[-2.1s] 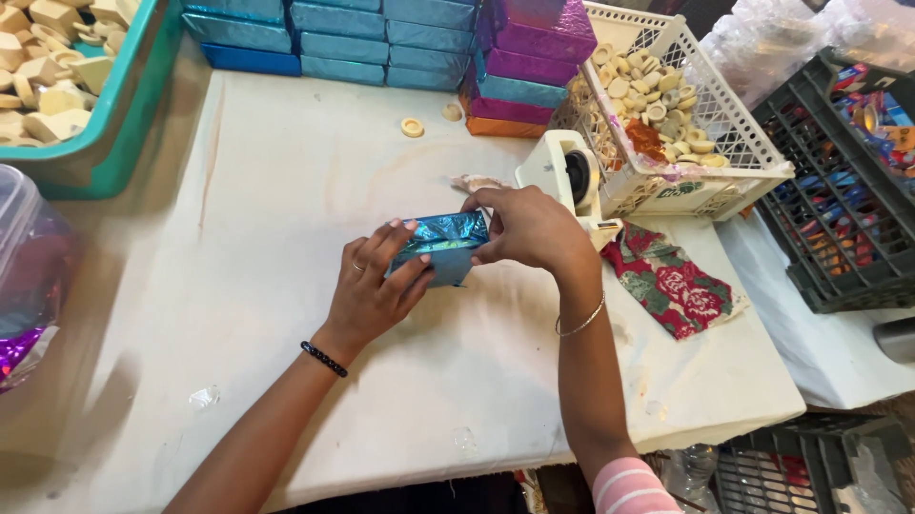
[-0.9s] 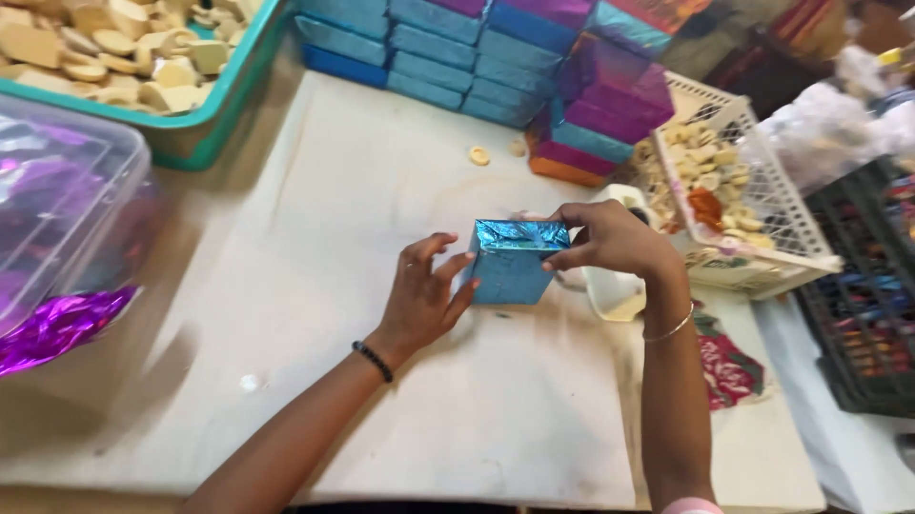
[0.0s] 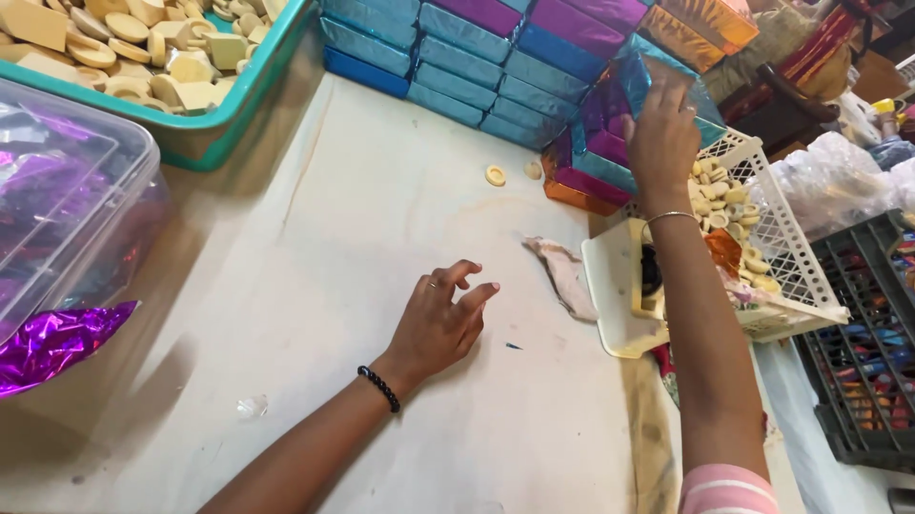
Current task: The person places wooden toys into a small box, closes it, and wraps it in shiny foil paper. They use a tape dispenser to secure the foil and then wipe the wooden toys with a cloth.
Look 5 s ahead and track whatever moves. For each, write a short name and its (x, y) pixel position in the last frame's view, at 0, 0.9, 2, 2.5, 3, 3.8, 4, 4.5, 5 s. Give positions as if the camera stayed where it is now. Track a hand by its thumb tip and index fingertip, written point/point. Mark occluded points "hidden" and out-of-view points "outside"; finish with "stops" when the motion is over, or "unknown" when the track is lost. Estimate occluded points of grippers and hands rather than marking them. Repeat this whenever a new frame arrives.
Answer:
wooden dreidel: hidden hidden hidden hidden hidden hidden outside (476, 155) (514, 230)
wooden dreidel: hidden hidden hidden hidden hidden hidden hidden (485, 172) (530, 230)
left hand: (476, 312)/(494, 285) (477, 317)/(503, 296) (361, 189)/(378, 168) (118, 46)/outside (96, 7)/outside outside outside (475, 172)/(486, 168) (515, 255)/(537, 240)
right hand: (619, 119)/(662, 78) (557, 190)/(578, 158) (527, 298)/(530, 275) (523, 295)/(525, 269) (530, 296)/(529, 269) (529, 293)/(527, 266) (533, 294)/(532, 266) (529, 300)/(532, 271) (528, 306)/(530, 278)

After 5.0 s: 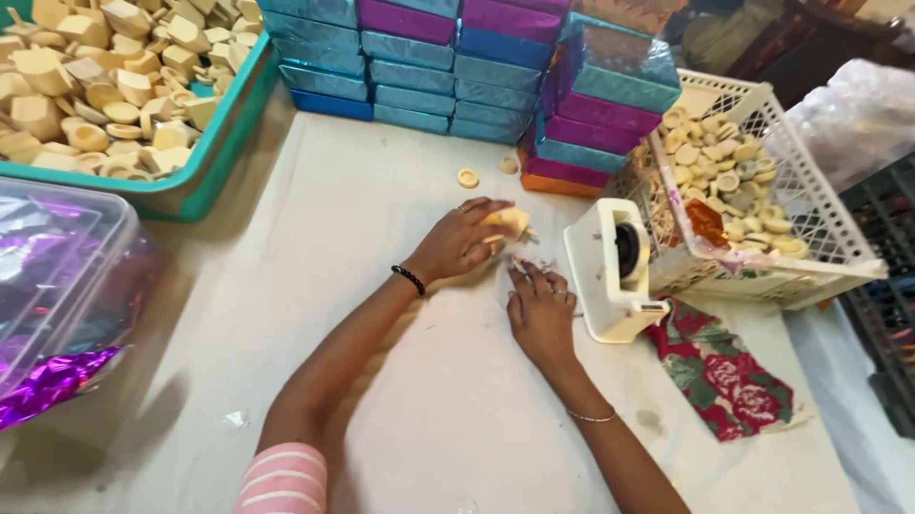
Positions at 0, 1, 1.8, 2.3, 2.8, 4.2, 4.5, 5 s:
wooden dreidel: (499, 224) (489, 216) (489, 216) (489, 216) (489, 216) (421, 203) (339, 194) (468, 288)
wooden dreidel: (515, 223) (521, 213) (521, 213) (521, 213) (521, 213) (452, 205) (370, 196) (316, 213)
wooden dreidel: hidden hidden hidden hidden (310, 135) (297, 185) stops
wooden dreidel: hidden hidden hidden hidden (334, 130) (349, 163) stops
left hand: (492, 250)/(512, 233) (129, 50)/(102, 8) unknown

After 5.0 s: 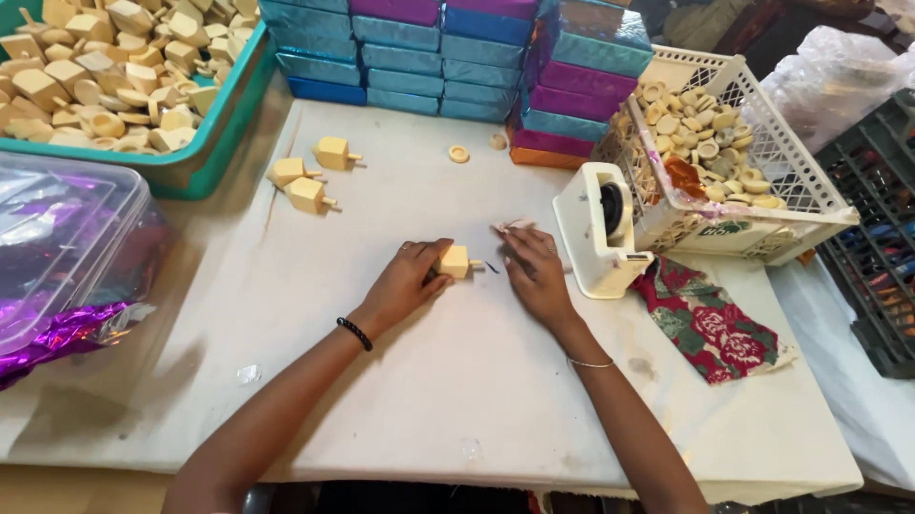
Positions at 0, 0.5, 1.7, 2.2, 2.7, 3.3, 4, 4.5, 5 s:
pale pink cloth: (520, 233) (487, 275) (483, 266) (485, 282) (485, 268) (492, 267) (493, 270) (510, 250) (466, 281)
wooden dreidel: (455, 261) (431, 274) (452, 255) (459, 264) (457, 262) (461, 261) (465, 258) (463, 271) (454, 285)
left hand: (450, 281)/(450, 243) (444, 292)/(435, 216) (443, 266)/(442, 242) (444, 275)/(450, 252) (452, 268)/(450, 247) (432, 256)/(444, 238) (450, 280)/(447, 242) (454, 291)/(455, 256) (464, 307)/(447, 271)
right hand: (509, 265)/(506, 233) (458, 296)/(435, 266) (485, 257)/(477, 243) (481, 271)/(483, 259) (488, 267)/(487, 254) (493, 270)/(493, 266) (489, 268)/(490, 269) (502, 263)/(501, 232) (462, 289)/(456, 254)

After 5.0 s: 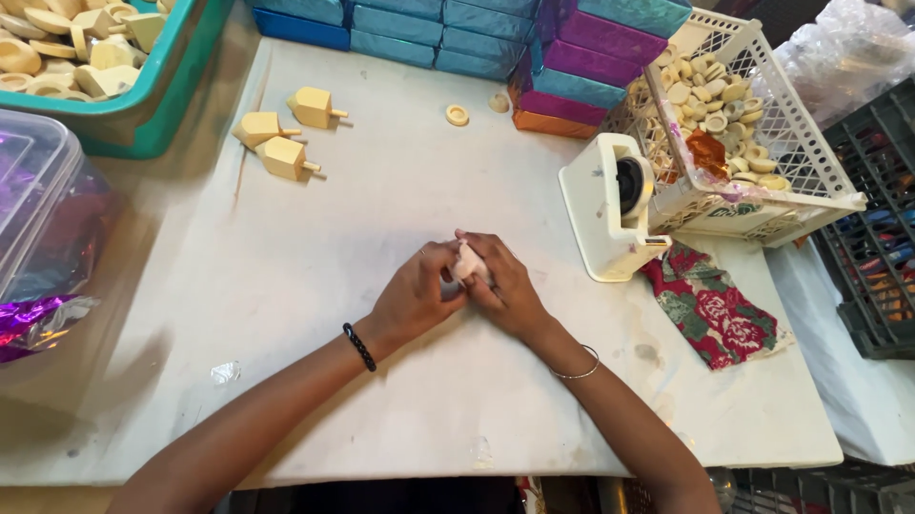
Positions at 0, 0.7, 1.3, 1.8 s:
pale pink cloth: (470, 263) (505, 238) (467, 258) (482, 253)
wooden dreidel: (457, 267) (485, 273) (454, 266) (483, 278)
left hand: (466, 291)/(451, 252) (474, 295)/(481, 276) (463, 276)/(456, 254) (463, 283)/(473, 266)
right hand: (469, 273)/(462, 233) (534, 233)/(496, 220) (493, 258)/(468, 235) (497, 242)/(480, 261)

